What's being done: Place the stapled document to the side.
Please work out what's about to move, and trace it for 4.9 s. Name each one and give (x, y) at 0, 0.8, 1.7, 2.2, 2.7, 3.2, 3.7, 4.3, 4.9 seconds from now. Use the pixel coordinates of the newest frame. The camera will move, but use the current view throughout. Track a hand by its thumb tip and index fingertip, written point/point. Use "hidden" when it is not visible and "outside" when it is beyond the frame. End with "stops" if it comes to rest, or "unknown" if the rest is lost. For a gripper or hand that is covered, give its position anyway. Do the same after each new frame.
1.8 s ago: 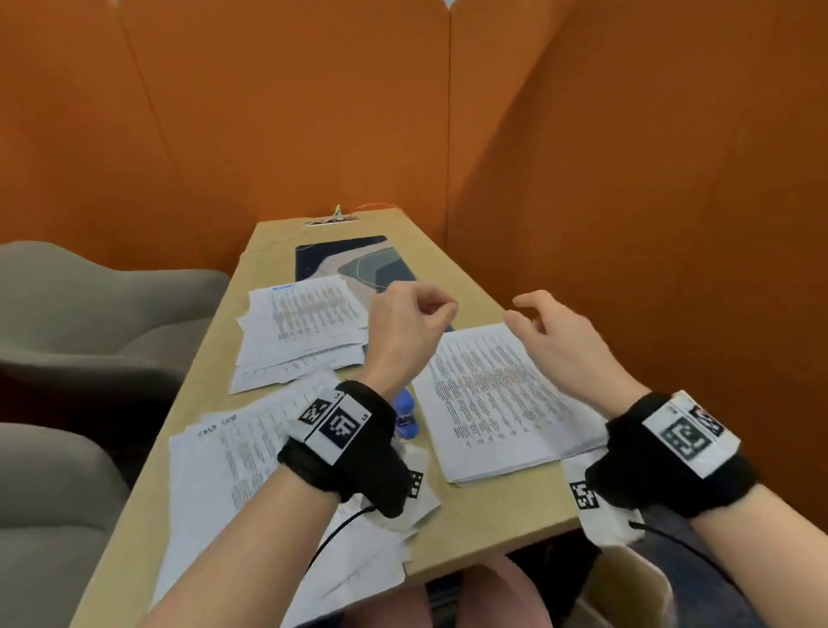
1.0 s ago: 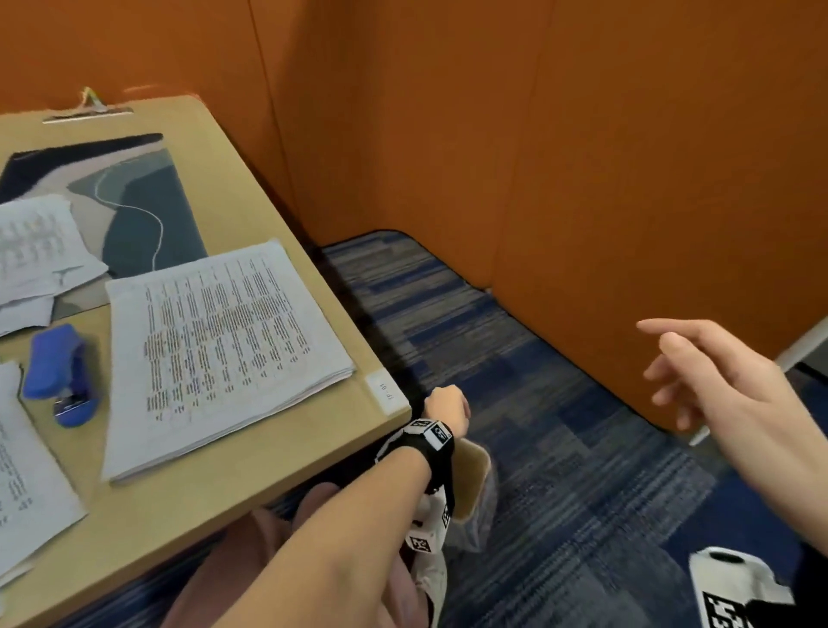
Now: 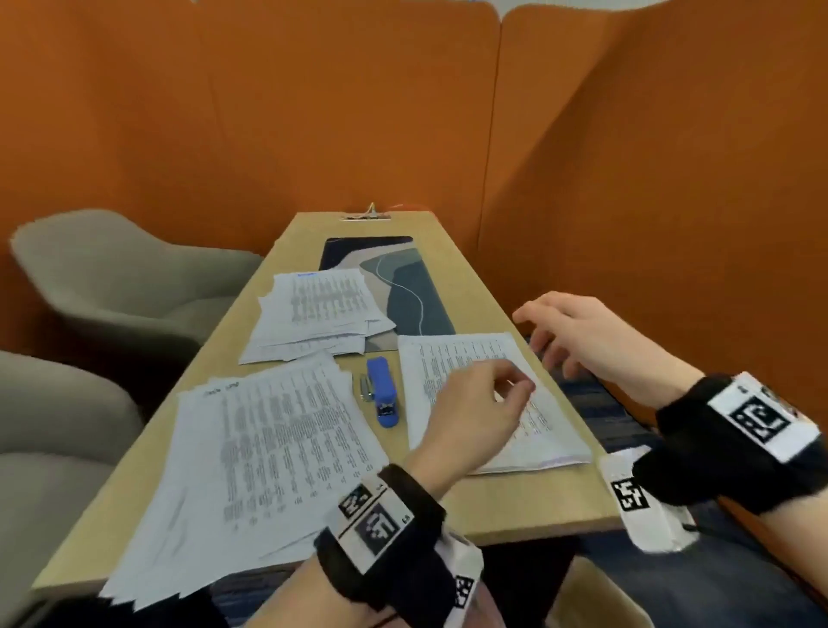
printed document with black handwritten heading: (265, 466) (333, 466) (303, 260) (295, 293) (287, 304) (291, 305) (294, 308) (298, 310) (318, 355)
left hand: (536, 378)/(540, 386) (249, 408)/(257, 380) (187, 244)/(167, 226) (165, 259)/(144, 234) (157, 248)/(141, 184) (156, 233)/(163, 198) (144, 220)/(159, 201) (146, 224)/(158, 200) (162, 241)/(182, 231)
right hand: (522, 302)/(509, 319) (345, 380)/(339, 396) (298, 255)/(295, 235) (277, 240)/(278, 235) (291, 231)/(259, 186) (293, 223)/(272, 184) (300, 216)/(274, 178) (293, 231)/(289, 218) (321, 290)/(301, 283)

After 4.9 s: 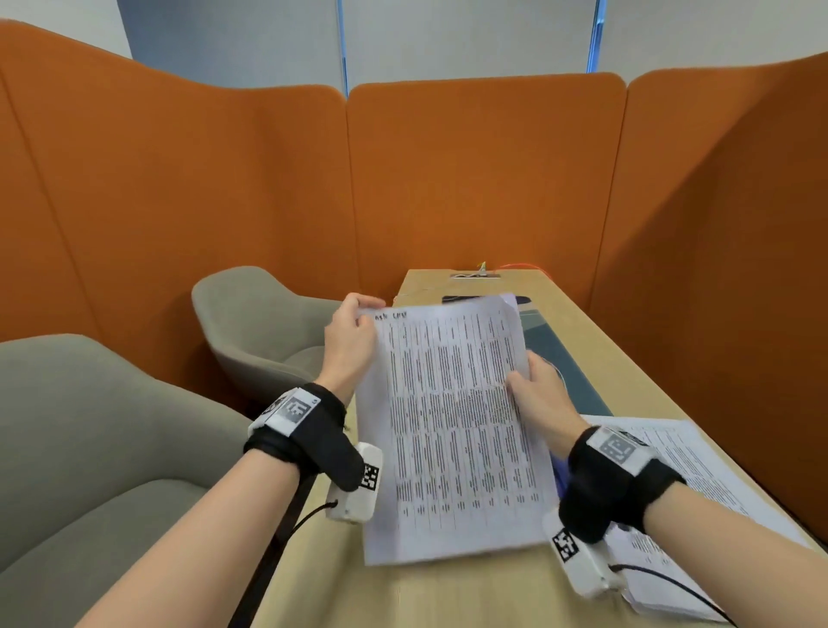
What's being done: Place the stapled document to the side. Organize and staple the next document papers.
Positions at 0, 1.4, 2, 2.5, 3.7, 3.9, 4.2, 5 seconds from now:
blue stapler: (561, 474) (561, 474) (536, 399) (420, 374) (408, 362) (408, 362) (408, 353) (515, 333)
printed document with black handwritten heading: (450, 421) (446, 514) (448, 509) (454, 505) (452, 510) (453, 511) (461, 509) (434, 428)
left hand: (364, 315)/(382, 306) (363, 419)/(360, 421) (373, 411)/(376, 414) (391, 394)/(392, 401) (405, 374)/(404, 379) (407, 370)/(402, 374) (430, 385)/(419, 398) (395, 343)/(403, 331)
right hand: (509, 370)/(491, 363) (522, 432)/(531, 418) (555, 381)/(556, 395) (429, 361)/(444, 361) (414, 315)/(418, 351) (413, 316)/(417, 349) (411, 314)/(413, 342) (515, 278)/(499, 308)

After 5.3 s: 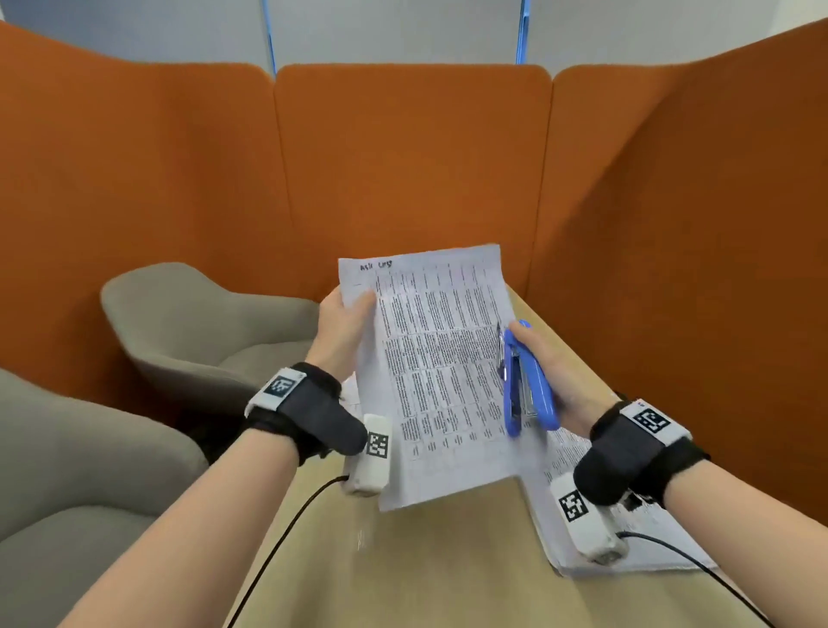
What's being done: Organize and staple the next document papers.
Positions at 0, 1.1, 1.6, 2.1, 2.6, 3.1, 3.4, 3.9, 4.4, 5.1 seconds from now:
blue stapler: (525, 379) (591, 427) (581, 423) (591, 414) (565, 405) (506, 418) (454, 476) (459, 486) (462, 485) (365, 459)
printed document with black handwritten heading: (437, 369) (576, 455) stops
printed document with blue handwritten heading: hidden (409, 345) (404, 347) (393, 327) (393, 413) (406, 505) (405, 549) (402, 540) (399, 544) (391, 551)
left hand: (372, 290)/(376, 280) (377, 396)/(373, 399) (373, 392)/(377, 385) (342, 336)/(340, 334) (357, 396)/(355, 403) (390, 544)/(394, 514) (350, 473)/(350, 457) (330, 460)/(335, 445) (339, 449)/(341, 407) (358, 517)/(325, 450)
right hand: (507, 329)/(494, 355) (556, 382)/(564, 420) (557, 379)/(551, 409) (573, 363)/(559, 389) (553, 353)/(538, 378) (491, 370)/(489, 403) (427, 455)/(440, 470) (436, 462)/(449, 478) (440, 477)/(450, 489) (361, 453)/(368, 441)

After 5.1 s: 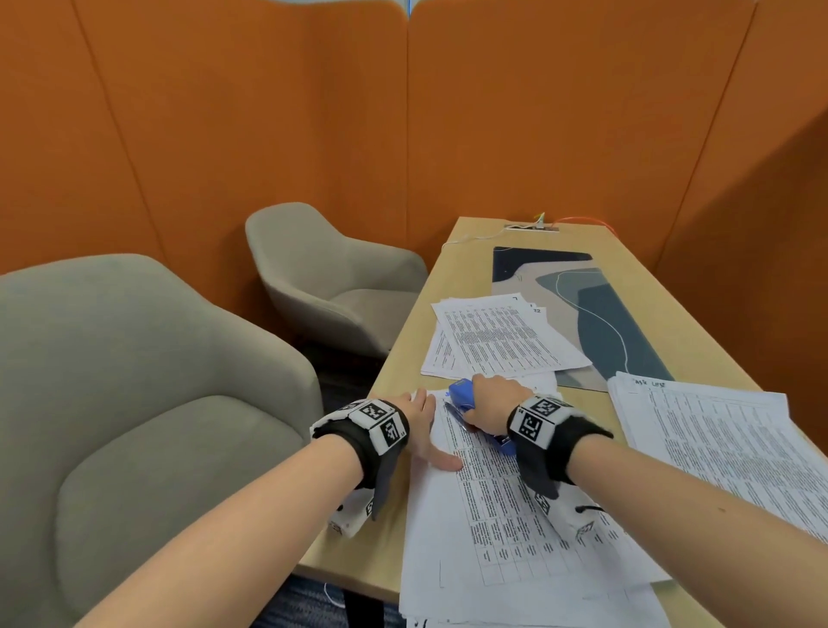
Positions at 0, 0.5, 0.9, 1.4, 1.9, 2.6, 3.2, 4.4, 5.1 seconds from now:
blue stapler: (476, 410) (477, 414) (472, 408) (472, 416) (466, 409) (452, 391) (555, 446) (537, 423) (524, 409)
printed document with blue handwritten heading: (511, 502) (513, 502) (513, 501) (497, 501) (498, 500) (501, 500) (516, 500) (528, 503) (527, 497)
left hand: (459, 463)/(430, 393) (460, 465)/(432, 395) (461, 466)/(432, 396) (476, 464)/(433, 394) (479, 477)/(430, 390) (480, 477)/(430, 388) (488, 450)/(449, 406) (523, 466)/(488, 391) (519, 464)/(482, 391)
right hand: (469, 404)/(476, 394) (472, 420)/(480, 409) (467, 410)/(477, 405) (464, 422)/(482, 414) (466, 412)/(477, 396) (455, 393)/(466, 382) (547, 437)/(559, 427) (543, 421)/(548, 408) (535, 414)/(538, 397)

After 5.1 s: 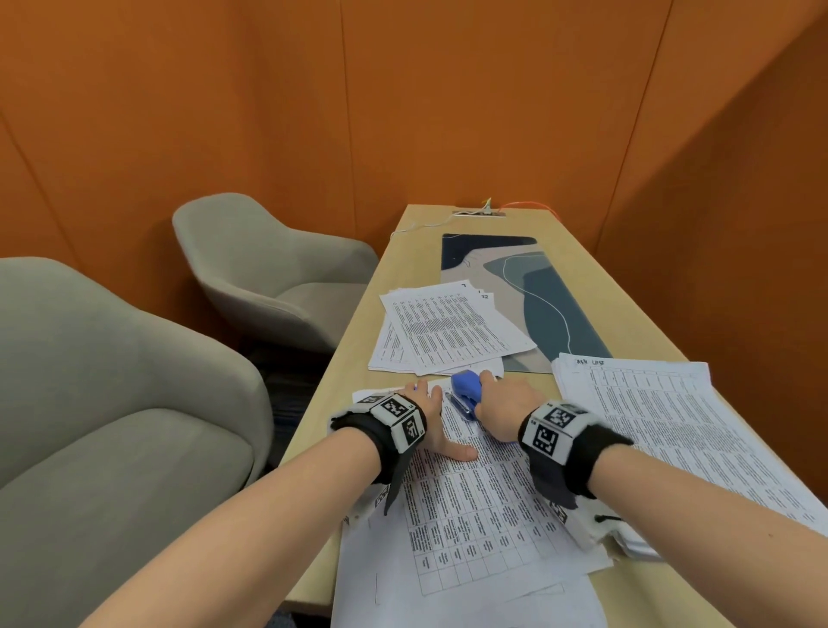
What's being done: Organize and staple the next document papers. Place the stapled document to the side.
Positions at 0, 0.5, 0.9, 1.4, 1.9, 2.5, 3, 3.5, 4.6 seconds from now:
blue stapler: (471, 399) (478, 416) (473, 411) (458, 395) (482, 388) (526, 363) (557, 433) (574, 442) (574, 442)
printed document with blue handwritten heading: (472, 492) (454, 499) (446, 495) (443, 500) (447, 503) (447, 503) (447, 503) (447, 503) hidden
left hand: (470, 454)/(432, 383) (477, 457)/(428, 382) (474, 458)/(425, 382) (472, 459)/(422, 382) (460, 402)/(429, 354) (507, 371)/(504, 365) (471, 336)/(477, 335) (592, 301)/(595, 307) outside
right hand: (483, 403)/(486, 385) (472, 413)/(488, 403) (471, 409)/(482, 399) (460, 401)/(473, 384) (483, 382)/(492, 384) (525, 371)/(534, 358) (557, 420)/(576, 422) (632, 382)/(654, 358) outside

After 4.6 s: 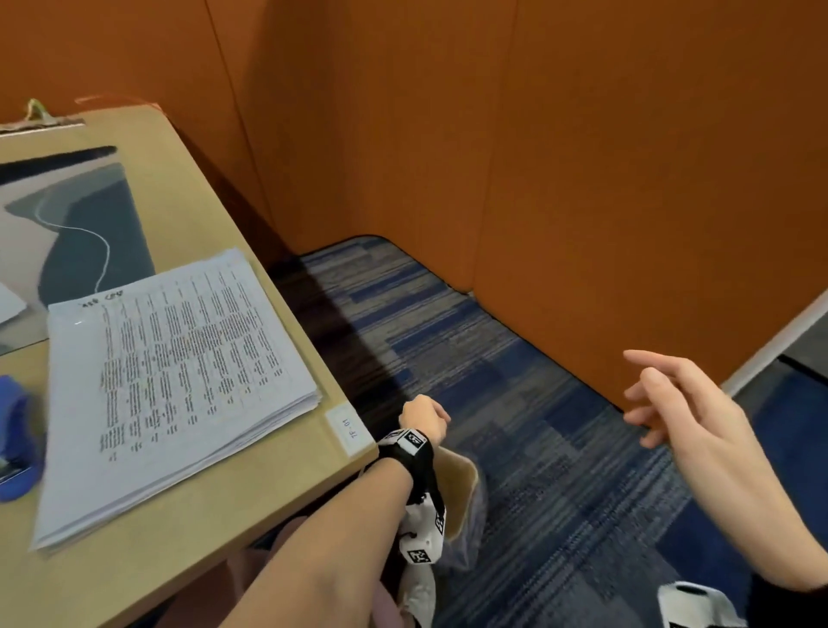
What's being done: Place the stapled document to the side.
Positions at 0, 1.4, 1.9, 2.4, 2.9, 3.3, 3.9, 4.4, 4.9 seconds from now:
left hand: (429, 420)/(451, 421) outside outside outside outside outside unknown
right hand: (652, 373)/(620, 354) outside outside outside outside outside outside outside outside

